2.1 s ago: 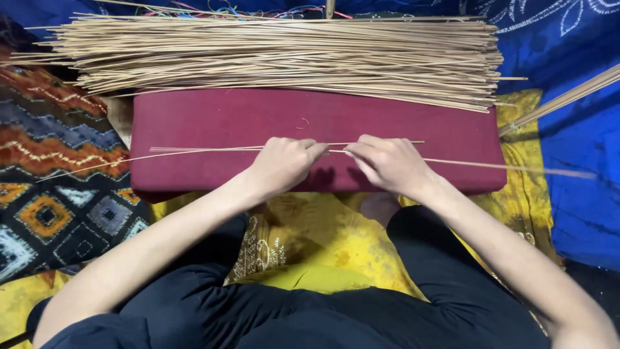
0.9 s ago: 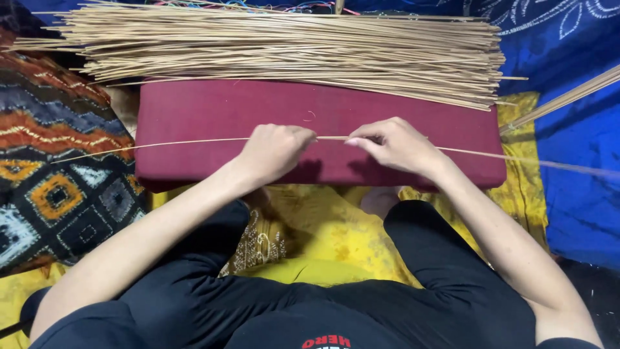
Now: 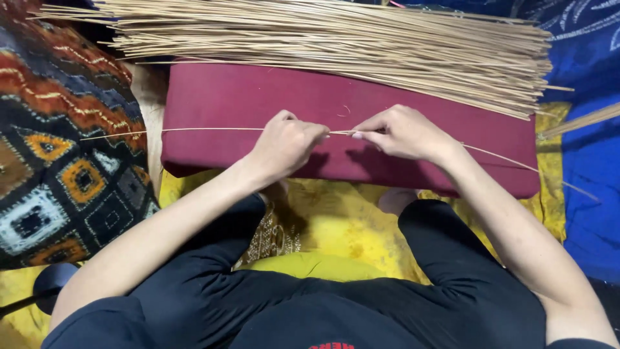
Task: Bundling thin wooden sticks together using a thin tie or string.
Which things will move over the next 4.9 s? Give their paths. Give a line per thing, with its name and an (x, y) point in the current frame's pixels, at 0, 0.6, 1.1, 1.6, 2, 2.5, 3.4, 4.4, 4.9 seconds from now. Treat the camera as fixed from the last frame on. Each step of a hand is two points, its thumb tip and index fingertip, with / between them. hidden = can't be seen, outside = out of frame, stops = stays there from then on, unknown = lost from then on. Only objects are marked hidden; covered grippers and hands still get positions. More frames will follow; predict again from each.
thin wooden stick: (460, 145) (473, 141) (471, 142) (458, 134) (432, 134) (372, 118) (281, 100) (264, 108) (228, 115)
left hand: (317, 136)/(318, 143) (325, 131)/(329, 100) (334, 131)/(337, 101) (324, 122)/(338, 117) (325, 124)/(337, 120) (320, 110)/(332, 105) (317, 99)/(329, 97) (344, 108)/(355, 105) (348, 119)/(359, 119)
right hand: (365, 136)/(354, 139) (352, 126)/(339, 128) (351, 129)/(334, 134) (347, 129)/(334, 137) (347, 128)/(333, 133) (353, 118)/(342, 125) (365, 111)/(355, 117) (386, 115)/(376, 120) (374, 127)/(366, 132)

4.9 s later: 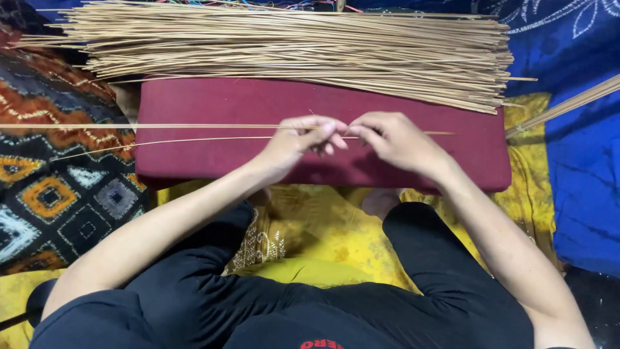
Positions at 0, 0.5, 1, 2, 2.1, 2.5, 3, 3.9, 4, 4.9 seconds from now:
thin wooden stick: (213, 126) (164, 98) (155, 130) (158, 128) (160, 129) (161, 120) (179, 131) (219, 142) (218, 148) (223, 142)
left hand: (332, 124)/(344, 124) (329, 120)/(341, 120) (330, 125)/(342, 123) (334, 134)/(347, 125) (334, 142)/(351, 144) (332, 130)/(355, 117) (336, 134)/(344, 129) (339, 140)/(351, 139) (339, 139)/(345, 141) (333, 144)/(337, 139)
right hand: (358, 131)/(351, 136) (359, 134)/(352, 141) (366, 131)/(357, 137) (362, 138)/(356, 148) (365, 136)/(359, 145) (370, 135)/(359, 139) (371, 135)/(370, 126) (383, 143)/(379, 140) (389, 142)/(386, 139) (395, 147)/(395, 142)

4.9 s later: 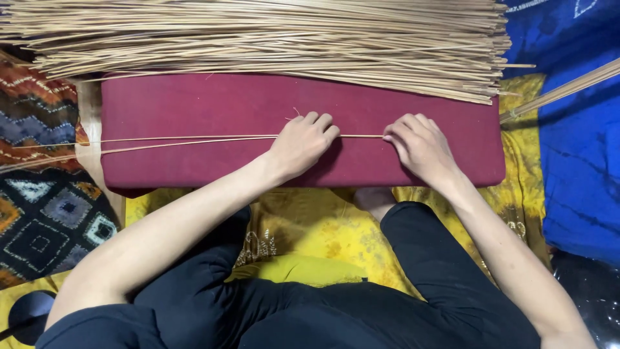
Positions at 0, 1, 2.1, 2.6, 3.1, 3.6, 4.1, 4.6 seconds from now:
thin wooden stick: (208, 142) (230, 143) stops
thin wooden stick: hidden hidden (198, 133) (165, 133) (158, 147) (153, 149) (148, 154) (151, 154)
left hand: (324, 137)/(328, 132) (316, 61)/(317, 52) (323, 117)/(326, 113) (336, 130)/(343, 124) (328, 136)/(334, 135) (321, 138)/(325, 138) stops
right hand: (388, 138)/(387, 133) (370, 65)/(375, 58) (405, 113)/(397, 107) (368, 135)/(360, 131) (360, 137)/(354, 125) (370, 136)/(365, 130) (386, 124)/(380, 118) (390, 121)/(376, 120)

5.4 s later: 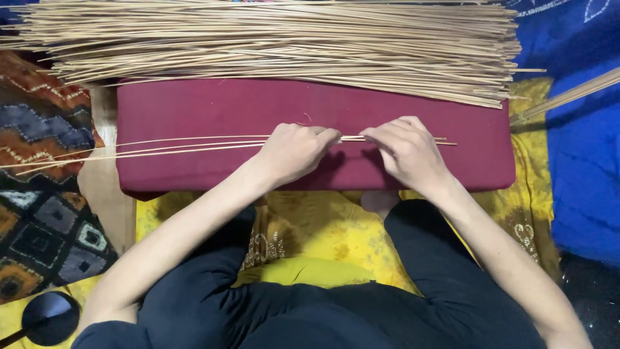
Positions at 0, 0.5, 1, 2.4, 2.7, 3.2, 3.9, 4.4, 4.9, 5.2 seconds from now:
thin wooden stick: (160, 153) (184, 142) (241, 146) (323, 141) (346, 144) (368, 144) (403, 153) (430, 156) (449, 152) (462, 165)
left hand: (326, 140)/(329, 140) (328, 144)/(337, 140) (324, 139)/(328, 137) (317, 143)/(322, 141) (318, 145)/(323, 144) (305, 141)/(312, 140) (316, 146)/(320, 146) (310, 145)/(314, 144) (309, 141)/(313, 142) (303, 136)/(309, 134)
right hand: (376, 139)/(365, 134) (369, 144)/(357, 140) (399, 134)/(387, 132) (364, 144)/(355, 140) (358, 146)/(349, 144) (367, 146)/(352, 145) (353, 152)/(345, 155) (348, 149)/(346, 155) (359, 142)/(352, 151) (366, 141)/(349, 144)

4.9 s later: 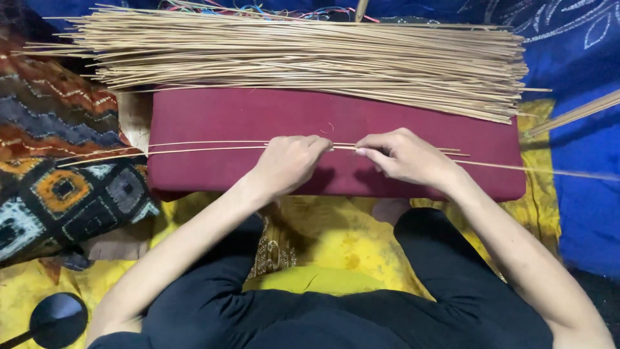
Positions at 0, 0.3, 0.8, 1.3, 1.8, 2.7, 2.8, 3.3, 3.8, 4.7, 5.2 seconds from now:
thin wooden stick: (256, 142) (256, 142) (256, 142) (256, 142) (256, 142) (256, 142) (256, 142) (256, 142) (256, 142) (245, 139) (238, 142)
thin wooden stick: (262, 147) (262, 147) (262, 147) (262, 147) (262, 147) (262, 147) (262, 147) (262, 147) (262, 147) (249, 143) (242, 146)
thin wooden stick: (455, 161) (467, 173) (449, 150) (383, 152) (311, 135) (260, 143) (265, 156) (233, 156) (220, 155) (229, 146) (226, 144)
left hand: (318, 148)/(323, 149) (313, 143)/(319, 141) (297, 129)/(294, 99) (324, 143)/(339, 148) (310, 130)/(327, 128) (363, 170)/(388, 161) (353, 151)/(369, 139) (322, 153)/(344, 143) (332, 154)/(350, 148) (331, 147)/(338, 145) (337, 151)/(341, 146)
right hand: (367, 150)/(360, 158) (374, 149)/(358, 151) (361, 135)/(345, 139) (344, 155)/(330, 153) (376, 146)/(364, 140) (377, 161)/(373, 162) (373, 163)/(366, 161) (397, 149)/(391, 143) (396, 153)/(389, 147) (390, 150)/(385, 147) (397, 157)/(398, 146)

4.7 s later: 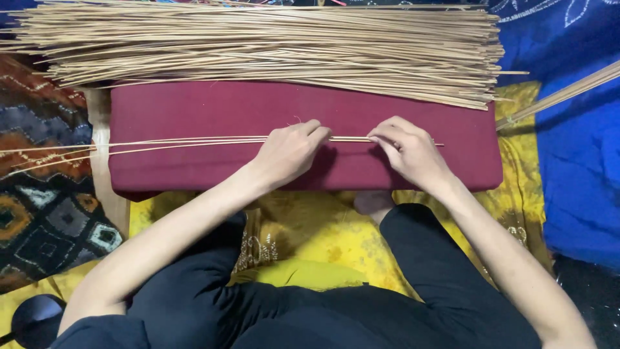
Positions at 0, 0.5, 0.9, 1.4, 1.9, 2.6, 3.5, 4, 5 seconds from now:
thin wooden stick: (219, 138) (214, 139) (216, 145) (228, 148) (223, 151) (226, 151) (220, 142) (226, 147) (226, 147)
thin wooden stick: (208, 142) (206, 138) (212, 146) (222, 155) (218, 158) (220, 151) (213, 142) (219, 146) (219, 146)
left hand: (316, 139)/(323, 137) (323, 143)/(326, 138) (314, 148)/(325, 137) (320, 135)/(336, 126) (337, 145)/(342, 141) (333, 148)/(334, 146) (312, 142)/(311, 144) (318, 99)/(322, 95) (316, 82)/(312, 83)
right hand: (377, 140)/(371, 137) (384, 147)/(384, 135) (384, 143)/(386, 139) (457, 122)/(470, 98) (396, 142)/(401, 109) (366, 151)/(360, 145) (363, 146)/(357, 136) (368, 128)/(367, 122) (392, 89)/(383, 85)

